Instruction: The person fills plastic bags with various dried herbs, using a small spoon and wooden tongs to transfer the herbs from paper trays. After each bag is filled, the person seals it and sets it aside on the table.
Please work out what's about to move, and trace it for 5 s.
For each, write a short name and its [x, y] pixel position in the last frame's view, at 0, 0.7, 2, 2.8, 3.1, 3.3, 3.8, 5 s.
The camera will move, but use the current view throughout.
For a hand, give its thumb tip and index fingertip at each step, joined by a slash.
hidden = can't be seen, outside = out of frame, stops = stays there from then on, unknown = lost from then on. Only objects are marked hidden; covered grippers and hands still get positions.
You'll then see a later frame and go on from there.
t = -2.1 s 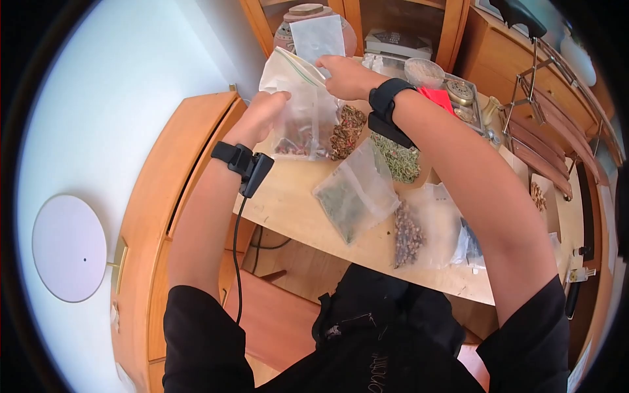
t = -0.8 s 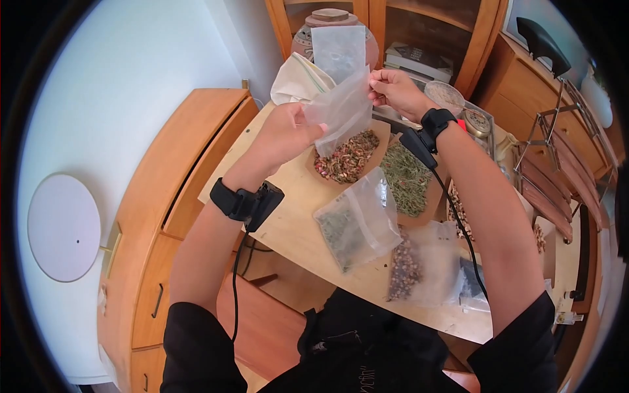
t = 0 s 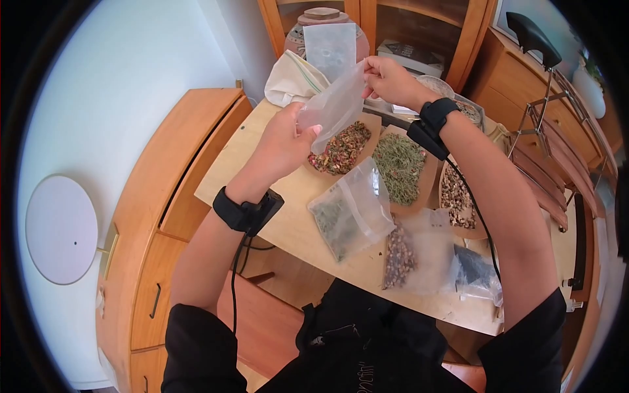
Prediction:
clear plastic bag for dried rose petals: [333, 106] [332, 100] [332, 98] [272, 125] [229, 164] [232, 170] [205, 143] [254, 182]
clear plastic bag for green herbs: [351, 209] [351, 209] [351, 209] [351, 209] [351, 209] [352, 212] [352, 213] [347, 183]
left hand: [316, 128]/[314, 109] [314, 116]/[309, 100] [304, 109]/[306, 104] [237, 160]/[244, 154] [210, 196]/[215, 189] [214, 199]/[216, 193] [190, 190]/[197, 178] [290, 186]/[293, 170]
right hand: [363, 76]/[359, 76] [365, 69]/[359, 71] [362, 60]/[359, 58] [381, 130]/[382, 130] [359, 162]/[367, 154] [362, 170]/[368, 161] [367, 170]/[370, 168] [337, 139]/[340, 144]

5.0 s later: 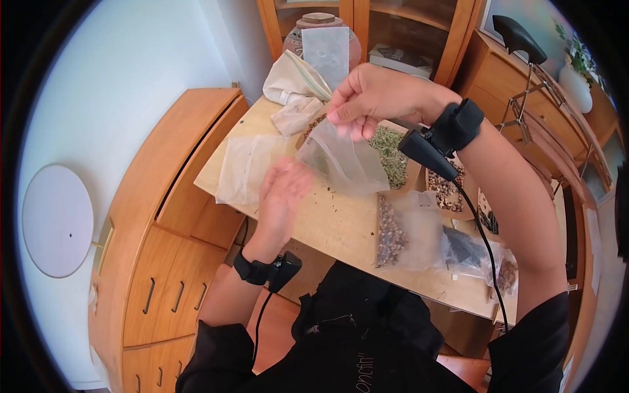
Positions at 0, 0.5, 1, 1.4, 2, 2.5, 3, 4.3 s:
clear plastic bag for green herbs: [340, 159] [352, 135] [363, 136] [367, 132] [384, 119] [393, 115] [385, 110] [267, 165]
left hand: [288, 166]/[290, 155] [325, 149]/[333, 141] [346, 142]/[344, 131] [353, 143]/[347, 120] [379, 132]/[372, 106] [387, 123]/[380, 99] [370, 117]/[363, 101] [247, 187]/[223, 176]
right hand: [332, 119]/[335, 124] [375, 96]/[377, 99] [394, 117]/[395, 115] [398, 128]/[398, 124] [408, 129]/[408, 124] [415, 131]/[415, 126] [415, 128]/[415, 124] [419, 197]/[421, 189]

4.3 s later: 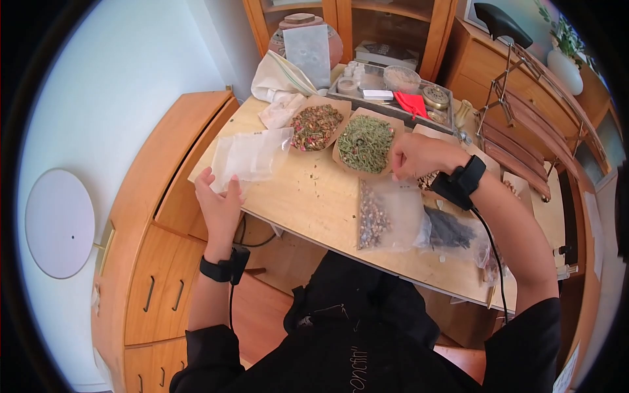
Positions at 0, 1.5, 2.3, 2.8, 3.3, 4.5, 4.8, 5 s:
clear plastic bag for diced brown roots: [389, 214] [422, 143] [432, 133] [433, 130] [388, 165] [282, 171] [288, 177] [288, 177]
left hand: [234, 177]/[212, 168] [402, 147]/[401, 137] [436, 134]/[429, 114] [430, 131]/[423, 111] [353, 179]/[350, 168] [274, 183]/[257, 164] [291, 193]/[274, 172] [360, 218]/[355, 194]
right hand: [398, 178]/[401, 172] [431, 119]/[431, 121] [440, 119]/[438, 119] [446, 117]/[443, 118] [418, 115]/[421, 120] [452, 232]/[456, 219] [447, 247]/[454, 219] [448, 245]/[454, 223]

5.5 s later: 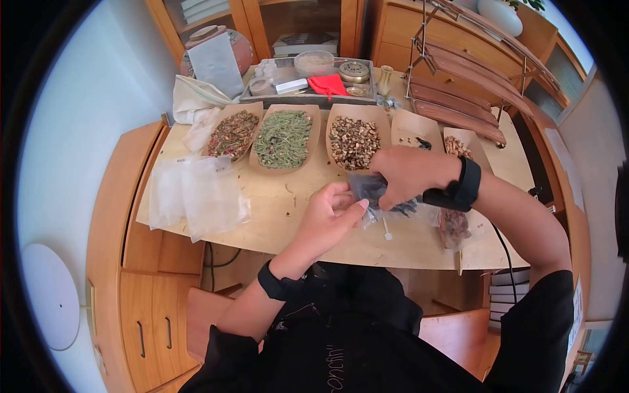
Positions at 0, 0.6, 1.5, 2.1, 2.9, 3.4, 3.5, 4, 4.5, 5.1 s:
clear zip bag for black herb sticks: [385, 196] [412, 127] [425, 125] [431, 123] [436, 111] [441, 106] [441, 101] [440, 115] [433, 104] [434, 97]
left hand: [363, 201]/[357, 187] [389, 105]/[392, 110] [418, 90]/[418, 95] [434, 97]/[430, 97] [447, 77]/[443, 79] [445, 86]/[430, 82] [440, 97]/[422, 93] [428, 106]/[426, 104] [424, 98]/[422, 98] [425, 88]/[426, 95]
right hand: [388, 205]/[390, 185] [398, 120]/[411, 118] [431, 94]/[432, 106] [457, 85]/[451, 92] [454, 99]/[446, 97] [454, 96]/[449, 97] [456, 92]/[452, 94] [456, 115]/[453, 124] [449, 130]/[450, 126] [458, 117]/[458, 117]

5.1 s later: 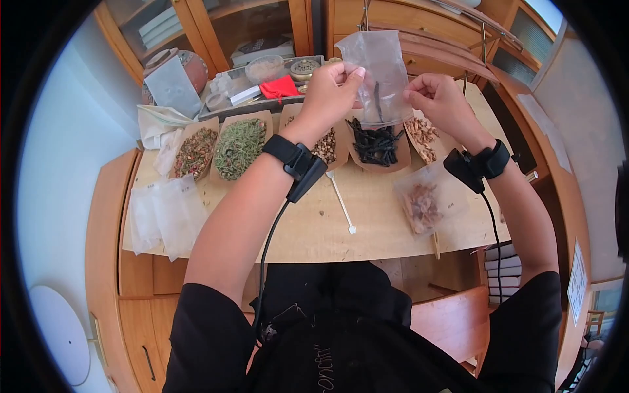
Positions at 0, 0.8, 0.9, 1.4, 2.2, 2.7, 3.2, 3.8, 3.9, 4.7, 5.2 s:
clear zip bag for black herb sticks: [376, 79] [379, 84] [381, 83] [389, 69] [358, 94] [202, 181] [207, 200] stops
clear plastic bag for reddish root slices: [429, 198] [429, 198] [429, 198] [429, 198] [429, 198] [429, 198] [429, 198] [429, 198] [428, 191] [417, 126] [419, 125]
left hand: [364, 72]/[369, 79] [362, 75]/[364, 76] [368, 79]/[369, 79] [377, 91]/[376, 94] [344, 103]/[320, 74] [190, 203]/[189, 174] [206, 223]/[197, 196] [365, 209]/[359, 182] [385, 194]/[373, 171] [416, 116]/[411, 119] [423, 116]/[417, 117]
right hand: [407, 95]/[409, 95] [409, 100]/[412, 100] [401, 101]/[403, 101] [410, 91]/[410, 94] [388, 106]/[390, 106] [401, 98]/[401, 103] [435, 156]/[439, 148] [436, 164]/[436, 164] [437, 160]/[436, 161] [459, 121]/[459, 124] [461, 144]/[464, 150]

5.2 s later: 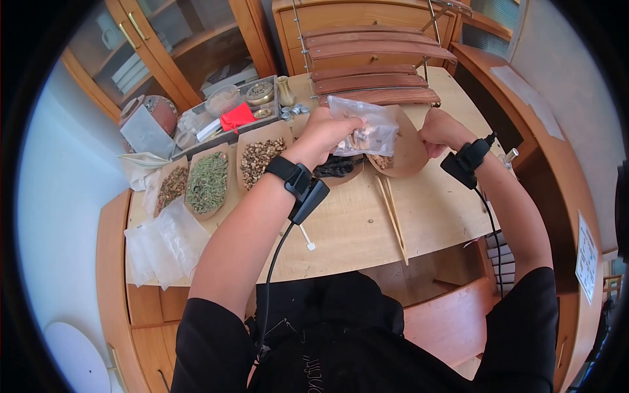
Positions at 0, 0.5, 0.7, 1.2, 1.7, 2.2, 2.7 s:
clear plastic bag for reddish root slices: [365, 128] [369, 123] [371, 119] [380, 116] [385, 112] [376, 113] [217, 190]
left hand: [365, 118]/[362, 119] [368, 118]/[359, 117] [377, 109]/[360, 114] [387, 103]/[368, 103] [391, 104]/[375, 101] [368, 104]/[366, 105] [203, 202]/[200, 186]
right hand: [424, 136]/[428, 142] [414, 112]/[419, 120] [411, 111]/[417, 120] [413, 112]/[420, 120] [396, 99]/[393, 98] [401, 94]/[401, 87] [347, 128]/[347, 120]

